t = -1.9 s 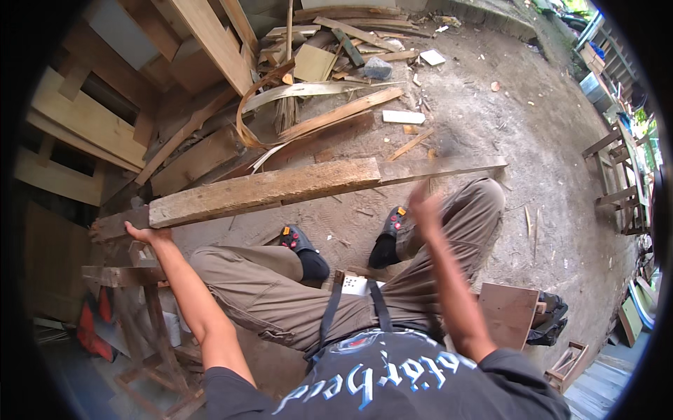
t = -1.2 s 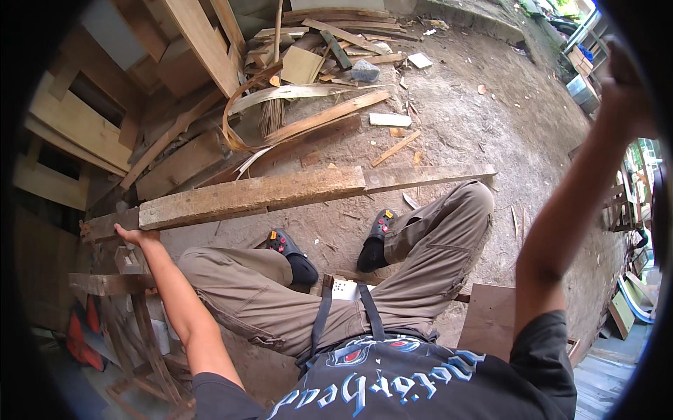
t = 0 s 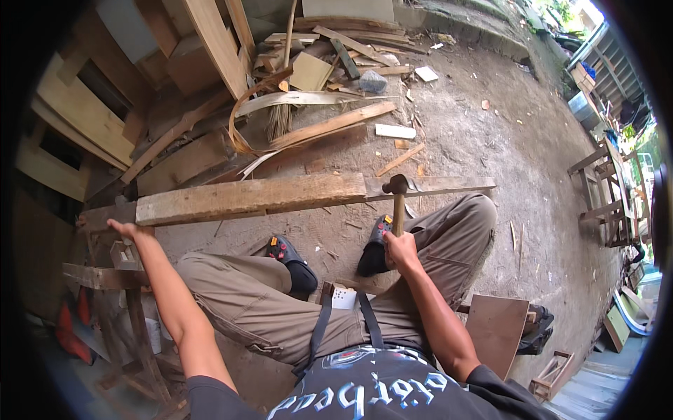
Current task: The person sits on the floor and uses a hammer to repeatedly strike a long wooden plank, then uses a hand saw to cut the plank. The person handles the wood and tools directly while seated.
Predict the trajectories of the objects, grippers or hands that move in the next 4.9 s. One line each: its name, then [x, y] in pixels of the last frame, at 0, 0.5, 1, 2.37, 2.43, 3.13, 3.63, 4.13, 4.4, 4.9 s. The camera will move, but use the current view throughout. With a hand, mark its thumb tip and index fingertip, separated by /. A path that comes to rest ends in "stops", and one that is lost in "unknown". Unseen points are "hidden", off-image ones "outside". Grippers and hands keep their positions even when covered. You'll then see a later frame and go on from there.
long spliced wooden plank: [294, 194] [300, 185] [295, 187] [294, 195] [293, 199] [291, 198] [295, 199] [309, 197] [298, 202] [294, 198]
claw hammer with wooden handle: [399, 202] [497, 95] [396, 198] hidden hidden [529, 79] [452, 152] [396, 201] [436, 170] [457, 156]
left hand: [109, 219]/[125, 202] [115, 214]/[126, 208] [107, 222]/[123, 193] [118, 202]/[126, 206] [118, 203]/[126, 205] [122, 204]/[127, 206] [120, 207]/[126, 206] [121, 202]/[131, 194] [110, 205]/[124, 191] [111, 200]/[122, 188]
right hand: [385, 232]/[387, 242] [458, 132]/[470, 149] [377, 227]/[381, 239] unknown

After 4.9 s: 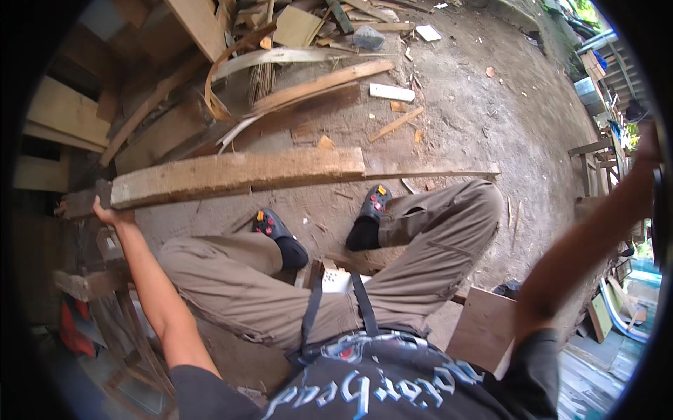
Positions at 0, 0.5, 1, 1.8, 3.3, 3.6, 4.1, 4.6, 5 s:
long spliced wooden plank: [289, 168] [297, 166] [293, 169] [299, 172] [287, 191] [296, 172] [283, 179] stops
claw hammer with wooden handle: [472, 140] [497, 129] [583, 152] hidden [408, 189] [413, 192] [371, 197] [331, 138] [341, 128]
left hand: [96, 195]/[106, 180] [103, 186]/[114, 172] [110, 182]/[122, 170] [110, 189]/[121, 177] [132, 202]/[137, 210] [112, 203]/[122, 194] [164, 190]/[164, 186] [169, 252]/[170, 247] [192, 264]/[184, 259]
right hand: [629, 127]/[620, 147] [471, 169]/[469, 183] [490, 149]/[492, 163] unknown

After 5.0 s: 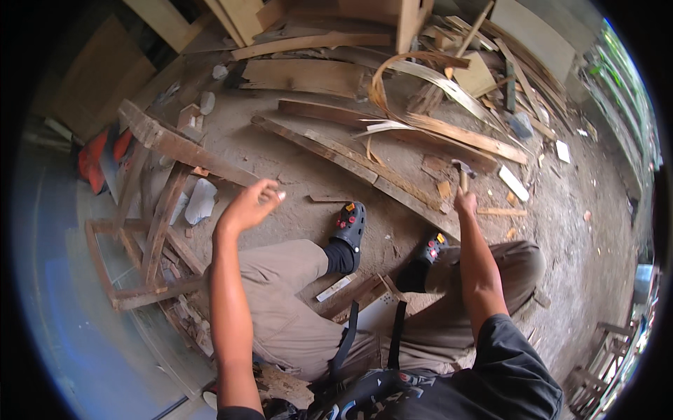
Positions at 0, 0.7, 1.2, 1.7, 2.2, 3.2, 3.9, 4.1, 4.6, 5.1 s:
long spliced wooden plank: [387, 187] [387, 187] [387, 187] [419, 151] [447, 153] [381, 195] [344, 207] [354, 215] [312, 222] [290, 248]
claw hammer with wooden handle: [463, 178] [460, 185] [460, 184] [460, 194] stops
left hand: [283, 197]/[273, 186] [267, 236]/[263, 229] [276, 231]/[273, 227] [310, 222]/[303, 208] [396, 193]/[402, 158] [309, 226]/[310, 202] [276, 247]/[257, 224] [287, 255]/[275, 235] [261, 276]/[244, 262] [261, 290]/[241, 285]
right hand: [457, 188]/[461, 196] [427, 226]/[449, 216] [438, 220]/[451, 214] [479, 194]/[495, 183] [553, 197]/[562, 177] [475, 182]/[484, 165] [424, 192]/[422, 171] [428, 196]/[425, 177] [365, 188]/[364, 172] [313, 233]/[320, 212]

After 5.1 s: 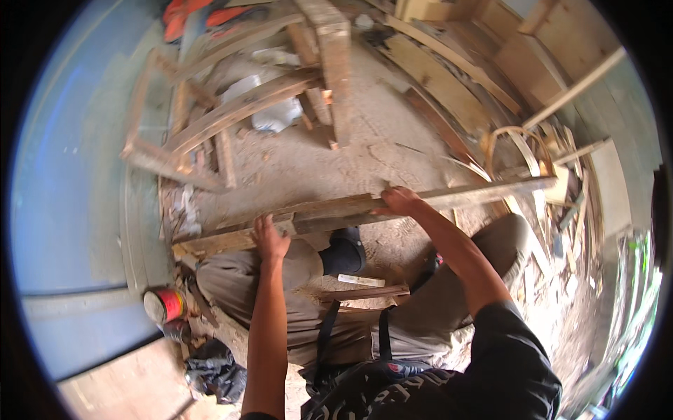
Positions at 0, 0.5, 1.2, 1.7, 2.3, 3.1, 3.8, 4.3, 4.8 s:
long spliced wooden plank: [336, 212] [351, 183] [330, 187] stops
hand saw with orange handle: [235, 296] [235, 296] [235, 296] [235, 296] [232, 299] [225, 283] [411, 296] [511, 133] [458, 238]
left hand: [285, 233]/[268, 215] [308, 232]/[297, 217] [239, 261]/[233, 255] [270, 316]/[264, 314] [285, 309]/[271, 301] [247, 303]/[241, 298] [387, 292]/[374, 258] [283, 195]/[281, 175] [265, 214]/[269, 216]
right hand: [373, 215]/[387, 201] [381, 168]/[389, 162] [284, 205]/[283, 205] [231, 308]/[233, 313] [242, 296]/[241, 303] [302, 269]/[321, 291] [406, 252]/[378, 250] [501, 135]/[491, 131] [417, 255]/[431, 259]

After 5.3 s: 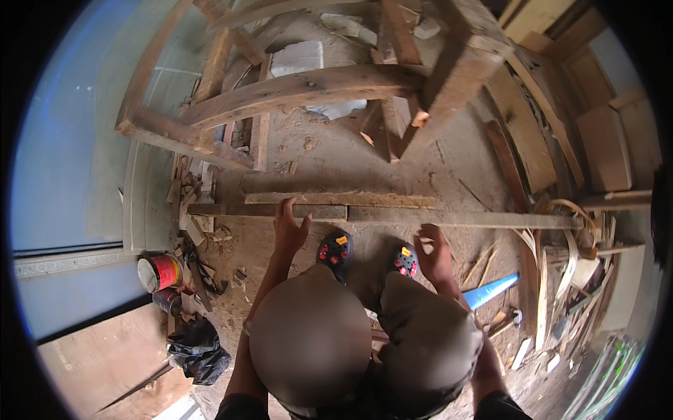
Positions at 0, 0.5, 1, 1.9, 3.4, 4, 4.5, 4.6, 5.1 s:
small pale stone block: [336, 107] [334, 121] [331, 135] [303, 185] stops
large flat whitish concrete slab: [298, 59] [298, 59] [298, 59] [298, 59] [320, 129] [341, 142] [357, 155] [362, 157] [379, 174]
left hand: [309, 215]/[293, 198] [274, 200]/[247, 203] [272, 204]/[280, 213] [290, 183]/[272, 168] [290, 186]/[285, 180] [283, 184]/[281, 179] [330, 139]/[314, 137] [339, 141]/[325, 144] [341, 151]/[328, 160]
right hand: [415, 239]/[423, 225] [340, 107]/[354, 90] [335, 112]/[353, 95] [338, 163]/[346, 163] [331, 136]/[345, 109] [331, 162]/[347, 121] [395, 234]/[396, 214] [424, 244]/[428, 232] [422, 254]/[424, 252]

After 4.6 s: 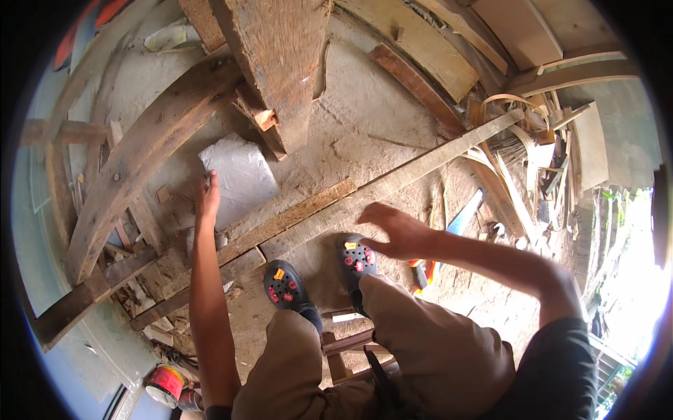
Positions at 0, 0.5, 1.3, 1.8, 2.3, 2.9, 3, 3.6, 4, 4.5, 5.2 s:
long spliced wooden plank: [294, 231] [294, 231] [294, 231] [294, 231] [297, 230] [305, 223] [315, 221] [292, 223] [290, 218] [294, 205] [317, 213]
large flat whitish concrete slab: [239, 178] [265, 190] [291, 190] [305, 190] [305, 193] [312, 193] [322, 192] [369, 203] [370, 202] [369, 193] [400, 162]
left hand: [210, 171]/[202, 179] [216, 183]/[212, 196] [251, 195]/[251, 197] [272, 190]/[261, 194] [267, 200]/[265, 203] [276, 224]/[261, 201] [275, 222]/[262, 198] [232, 230]/[225, 226] [273, 242]/[246, 204] [256, 246]/[229, 203] [274, 250]/[249, 216]
right hand: [358, 239]/[355, 221] [363, 235]/[364, 230] [330, 245]/[339, 215] [347, 242]/[357, 221] [334, 234]/[352, 223] [340, 222]/[337, 207] [354, 210]/[345, 197] [405, 199]/[401, 192] [397, 197]/[405, 192] [409, 179]/[404, 185] [432, 206]/[441, 196]

